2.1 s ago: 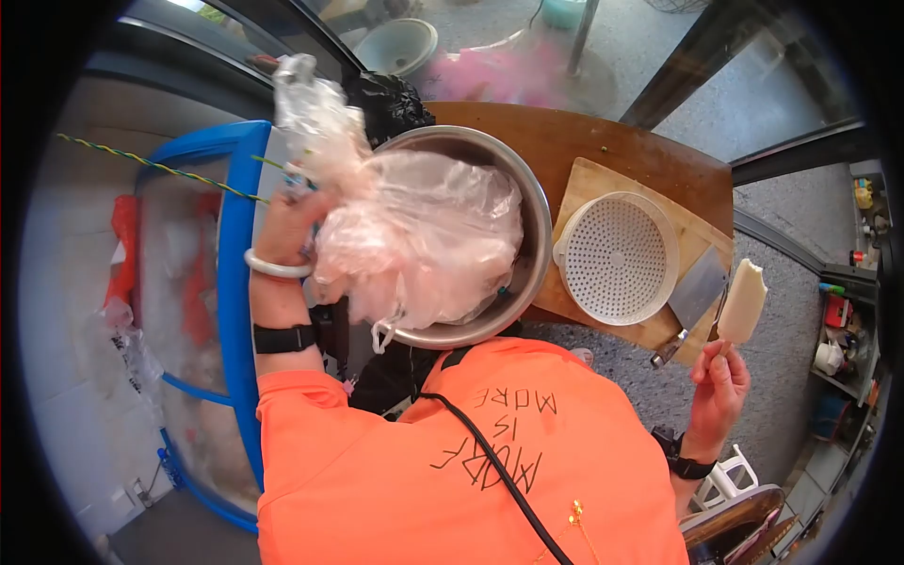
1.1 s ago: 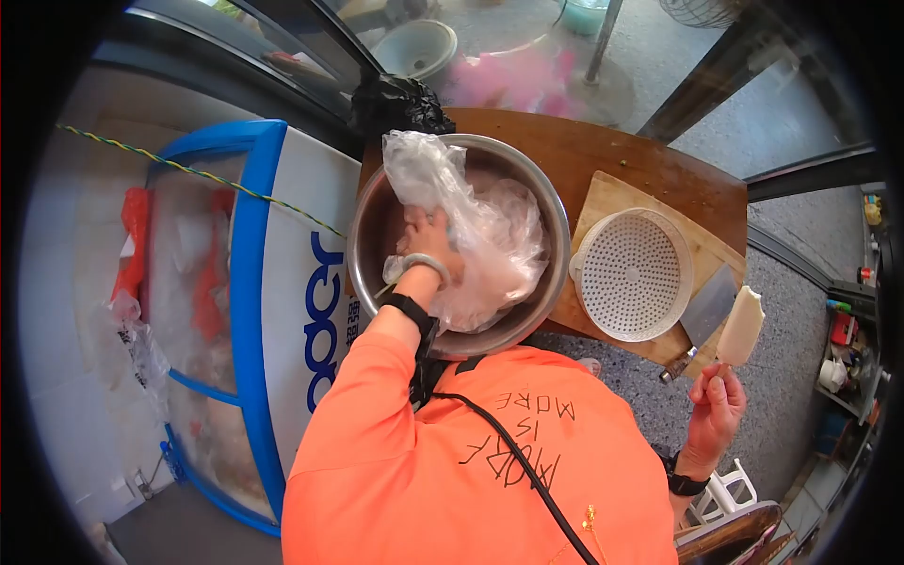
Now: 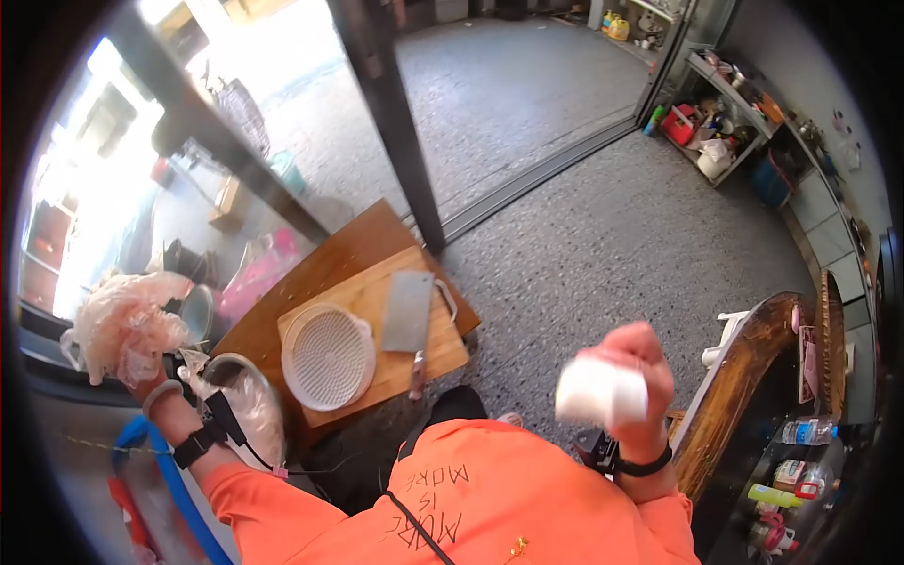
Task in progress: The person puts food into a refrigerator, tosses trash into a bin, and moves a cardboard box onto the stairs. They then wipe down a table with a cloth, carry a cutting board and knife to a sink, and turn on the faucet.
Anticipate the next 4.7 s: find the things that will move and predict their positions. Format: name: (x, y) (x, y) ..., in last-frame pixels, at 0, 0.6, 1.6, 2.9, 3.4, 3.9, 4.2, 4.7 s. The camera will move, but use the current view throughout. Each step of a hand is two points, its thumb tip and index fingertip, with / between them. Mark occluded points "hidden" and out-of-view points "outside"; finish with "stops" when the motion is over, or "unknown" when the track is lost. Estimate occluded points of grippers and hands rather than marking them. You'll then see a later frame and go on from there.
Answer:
white ice cream bar on a stick: (600, 393) (729, 122) outside (306, 20) (298, 29) (312, 14) outside outside
bunch of crumpled clear plastic bags: (127, 322) (401, 67) (323, 71) (234, 155) (274, 165) (274, 165) (274, 165) hidden
left hand: (137, 318)/(132, 294) (465, 33)/(457, 26) (359, 23)/(348, 25) (242, 114)/(234, 120) (248, 138)/(243, 144) (256, 118)/(249, 125) (298, 92)/(298, 95) (328, 55)/(324, 59)
right hand: (586, 377)/(587, 353) (700, 125)/(699, 99) outside (310, 24)/(308, 25) (301, 31)/(300, 33) (314, 16)/(313, 18) outside outside

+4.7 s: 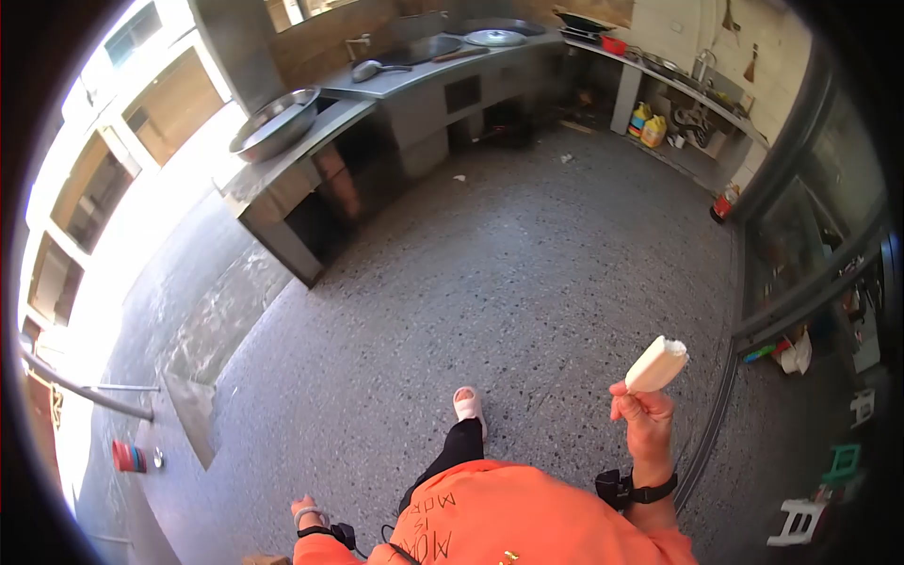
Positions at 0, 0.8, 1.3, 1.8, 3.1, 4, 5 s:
white ice cream bar on a stick: (655, 366) (678, 125) (634, 67) (619, 63) (587, 109) (561, 83) (522, 121)
packaging card with red-black front and white back: hidden hidden (501, 125) (501, 125) (502, 123) (504, 178) (457, 188)
left hand: (307, 498)/(304, 501) (446, 202)/(441, 209) (469, 160)/(465, 163) (544, 113)/(542, 116) (504, 132)/(496, 130) (502, 178)/(495, 181) (457, 195)/(449, 197)
right hand: (621, 402)/(613, 395) (664, 136)/(661, 136) (625, 76)/(623, 76) (613, 68)/(611, 69) (584, 113)/(583, 115) (563, 85)/(563, 88) (525, 122)/(525, 124)

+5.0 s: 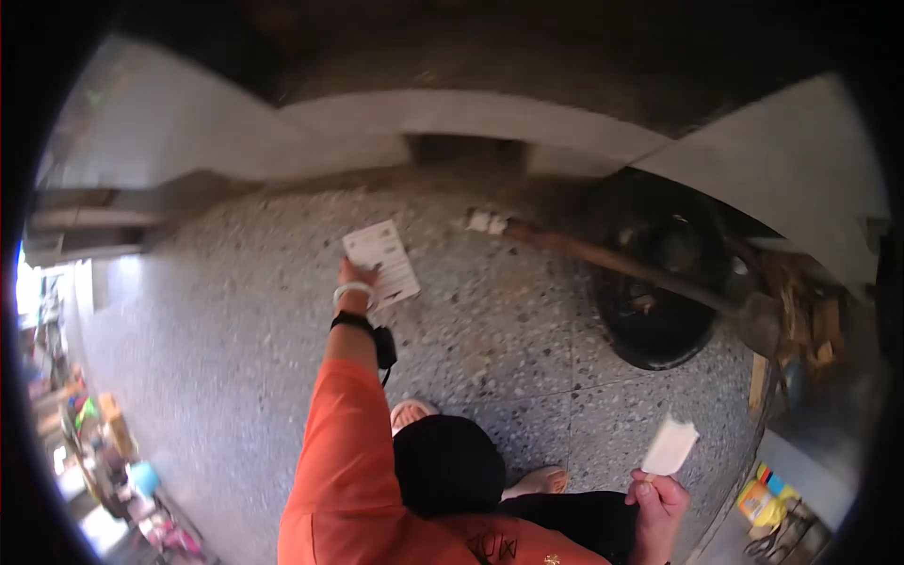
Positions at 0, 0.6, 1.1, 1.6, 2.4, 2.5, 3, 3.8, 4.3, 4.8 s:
white ice cream bar on a stick: (670, 446) (702, 531) hidden hidden hidden hidden hidden hidden hidden hidden
packaging card with red-black front and white back: (381, 264) (506, 232) hidden hidden hidden hidden outside hidden (105, 527) (106, 507)
left hand: (375, 272)/(359, 259) (484, 238)/(485, 217) unknown
right hand: (645, 487)/(640, 479) (685, 562)/(679, 554) unknown

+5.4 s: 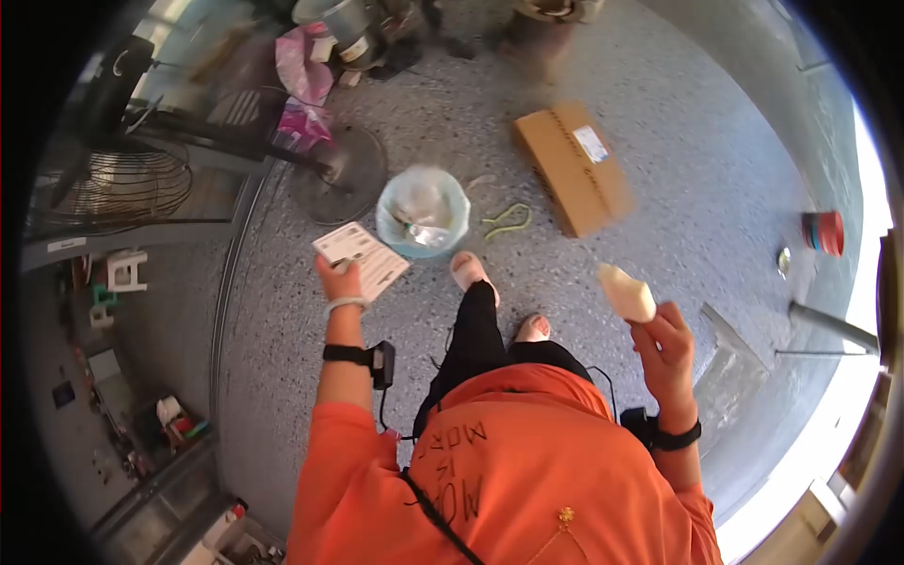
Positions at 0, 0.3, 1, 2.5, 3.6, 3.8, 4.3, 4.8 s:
white ice cream bar on a stick: (626, 294) (550, 225) (539, 226) (534, 158) (754, 122) (742, 151) (674, 198) (650, 204)
packaging card with red-black front and white back: (362, 260) (387, 190) (445, 212) (444, 212) (444, 212) (444, 212) hidden hidden
left hand: (352, 267)/(327, 253) (381, 202)/(375, 177) (444, 223)/(448, 215) (431, 273)/(423, 265) (400, 289)/(394, 286) (410, 193)/(404, 200) (538, 99)/(524, 98) (565, 114)/(548, 118)
right hand: (634, 335)/(630, 328) (560, 249)/(556, 247) (549, 232)/(545, 228) (549, 188)/(539, 186) (746, 141)/(736, 141) (730, 162)/(722, 163) (666, 201)/(659, 206) (640, 208)/(636, 209)

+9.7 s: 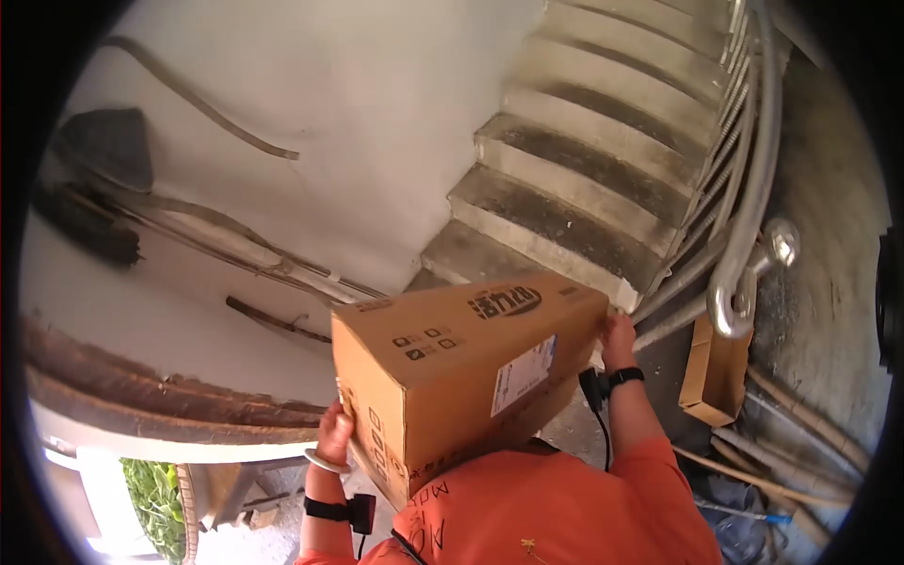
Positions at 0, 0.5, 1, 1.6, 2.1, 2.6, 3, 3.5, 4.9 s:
white ice cream bar on a stick: (629, 302) (573, 131) (584, 137) (634, 111) (686, 94) (736, 165) (704, 381) outside outside
sealed brown cardboard box with shipping label: (463, 374) (460, 214) (509, 157) (501, 154) (500, 156) (500, 156) (500, 156) (500, 156) hidden
left hand: (356, 415)/(362, 385) (403, 178)/(410, 190) (506, 135)/(484, 122) (473, 120)/(448, 124) (458, 175)/(452, 188) (459, 453)/(450, 458) (522, 511)/(514, 517) outside outside
right hand: (615, 311)/(616, 315) (571, 151)/(569, 154) (582, 147)/(576, 152) (623, 113)/(621, 112) (667, 94)/(672, 89) (691, 161)/(694, 146) (627, 392)/(632, 392) outside outside

